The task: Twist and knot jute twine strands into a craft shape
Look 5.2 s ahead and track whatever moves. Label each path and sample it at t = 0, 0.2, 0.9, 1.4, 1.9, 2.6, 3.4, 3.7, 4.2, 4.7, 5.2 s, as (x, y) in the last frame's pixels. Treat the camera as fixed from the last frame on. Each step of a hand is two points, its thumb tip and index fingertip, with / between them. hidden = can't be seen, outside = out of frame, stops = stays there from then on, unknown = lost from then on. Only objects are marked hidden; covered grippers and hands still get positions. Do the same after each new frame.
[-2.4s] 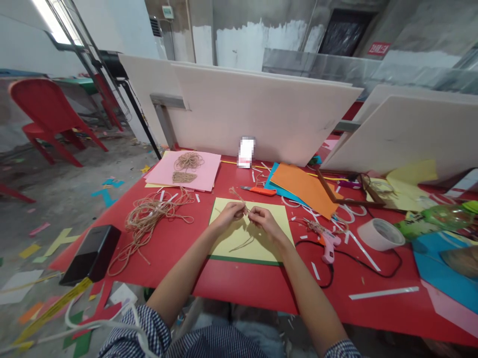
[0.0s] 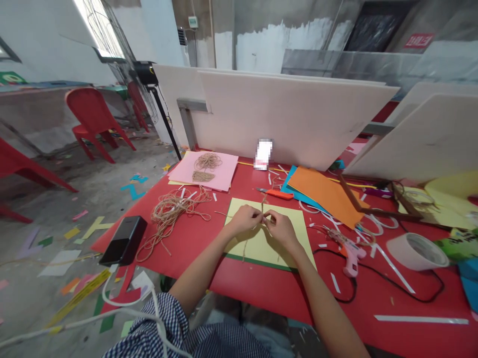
braided jute twine strands: (262, 214) (262, 215) (261, 211) (262, 209) (265, 210) (271, 210) (277, 210) (274, 209) (262, 211) stops
left hand: (260, 215)/(260, 225) (259, 216)/(257, 225) (263, 214)/(265, 212) (262, 214)/(265, 210) (260, 214)/(265, 208) (257, 208)/(260, 200) (244, 191)/(237, 204) (252, 195)/(247, 206) (263, 211)/(260, 220) (261, 209)/(259, 222) (264, 206)/(259, 218)
right hand: (263, 218)/(261, 220) (264, 218)/(261, 222) (265, 212)/(262, 216) (263, 212)/(262, 218) (264, 210)/(266, 216) (270, 207)/(268, 212) (278, 204)/(278, 210) (274, 206)/(274, 211) (262, 213)/(263, 220) (262, 215)/(264, 224) (259, 216)/(266, 225)

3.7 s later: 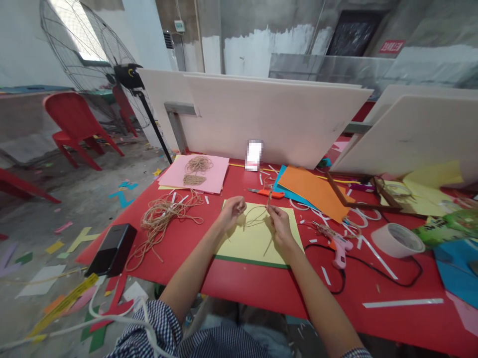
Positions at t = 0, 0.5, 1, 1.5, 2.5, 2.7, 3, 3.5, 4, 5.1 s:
braided jute twine strands: (266, 208) (254, 211) (254, 211) (251, 211) (255, 212) (254, 212) (250, 210) (254, 212) stops
left hand: (244, 195)/(239, 207) (255, 211)/(253, 220) (253, 208)/(252, 221) (255, 206)/(251, 218) (261, 212)/(253, 221) (258, 210)/(252, 219) (253, 205)/(251, 216) (256, 207)/(251, 216) (255, 213)/(253, 220) (254, 213)/(258, 214)
right hand: (265, 204)/(266, 210) (254, 213)/(255, 219) (254, 215)/(257, 223) (251, 216)/(258, 224) (257, 215)/(261, 221) (257, 213)/(258, 220) (257, 212)/(258, 223) (256, 212)/(260, 210) (258, 212)/(260, 220) (255, 212)/(254, 217)

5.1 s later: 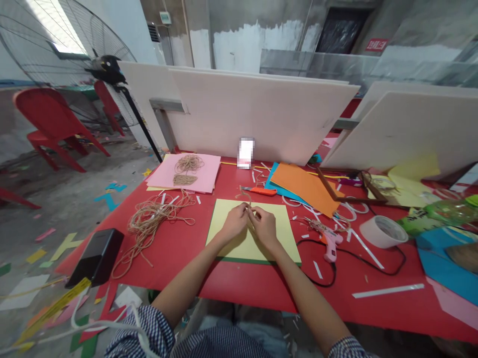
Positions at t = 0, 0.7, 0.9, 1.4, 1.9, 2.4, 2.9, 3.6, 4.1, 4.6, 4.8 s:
left hand: (247, 210)/(251, 212) (245, 208)/(247, 204) (227, 201)/(232, 201) (249, 207)/(251, 218) (248, 204)/(240, 216) (251, 206)/(246, 216) (246, 200)/(244, 211) (248, 210)/(246, 219) (245, 212)/(243, 221) (247, 214)/(252, 214) (245, 210)/(249, 206)
right hand: (248, 210)/(247, 215) (255, 204)/(252, 210) (261, 201)/(258, 209) (249, 209)/(251, 218) (244, 213)/(249, 222) (248, 210)/(254, 219) (238, 219)/(239, 226) (250, 211)/(250, 219) (248, 216)/(250, 224) (250, 213)/(247, 216) (250, 209)/(247, 214)

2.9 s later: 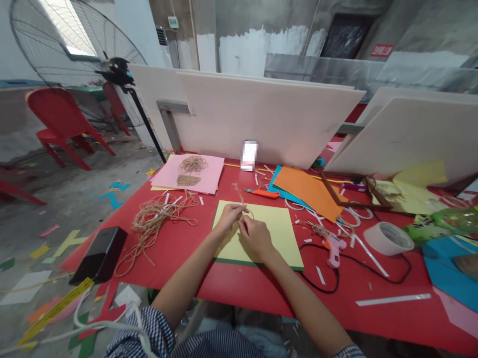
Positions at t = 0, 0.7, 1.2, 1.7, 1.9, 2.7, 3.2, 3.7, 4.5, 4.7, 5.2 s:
braided jute twine strands: (243, 210) (251, 213) (249, 214) (248, 212) (251, 209) (265, 209) (249, 211) (250, 211) (248, 211) (244, 211) (243, 209)
left hand: (249, 203)/(246, 214) (250, 212)/(247, 222) (247, 215)/(245, 223) (249, 217)/(254, 216) (247, 213)/(251, 209) (220, 201)/(224, 198) (249, 211)/(248, 223) (249, 207)/(247, 217) (253, 209)/(249, 218) (247, 207)/(246, 216) (249, 202)/(243, 213)
right hand: (240, 221)/(241, 228) (253, 213)/(252, 221) (250, 219)/(252, 226) (252, 215)/(249, 219) (253, 211)/(249, 216) (267, 203)/(266, 211) (251, 214)/(251, 223) (250, 214)/(255, 223) (254, 214)/(255, 221) (261, 209)/(263, 218) (242, 218)/(243, 217)

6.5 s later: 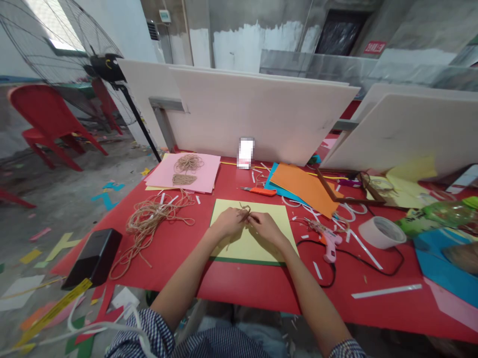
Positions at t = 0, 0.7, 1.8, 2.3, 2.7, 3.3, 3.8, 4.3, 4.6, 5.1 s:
left hand: (243, 217)/(246, 217) (247, 212)/(250, 213) (248, 208)/(248, 219) (245, 207)/(237, 218) (248, 206)/(242, 215) (248, 204)/(245, 213) (247, 211)/(244, 216) (244, 216)/(244, 222) (239, 210)/(248, 210) (247, 210)/(250, 207)
right hand: (249, 218)/(246, 225) (249, 211)/(246, 213) (247, 212)/(244, 218) (245, 215)/(248, 225) (248, 212)/(252, 221) (240, 218)/(240, 223) (254, 209)/(252, 209) (248, 216)/(251, 225) (249, 214)/(247, 216) (252, 207)/(247, 211)

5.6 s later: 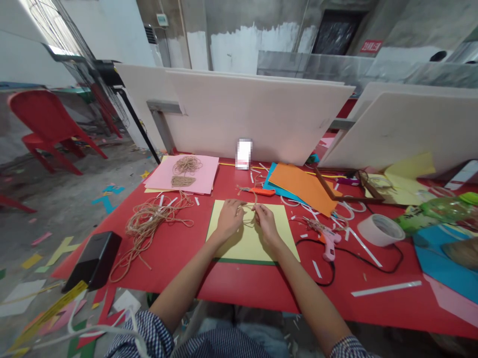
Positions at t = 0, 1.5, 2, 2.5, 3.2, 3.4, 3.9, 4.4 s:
left hand: (242, 208)/(247, 206) (249, 206)/(240, 218) stops
right hand: (254, 204)/(253, 212) (247, 213)/(247, 222) stops

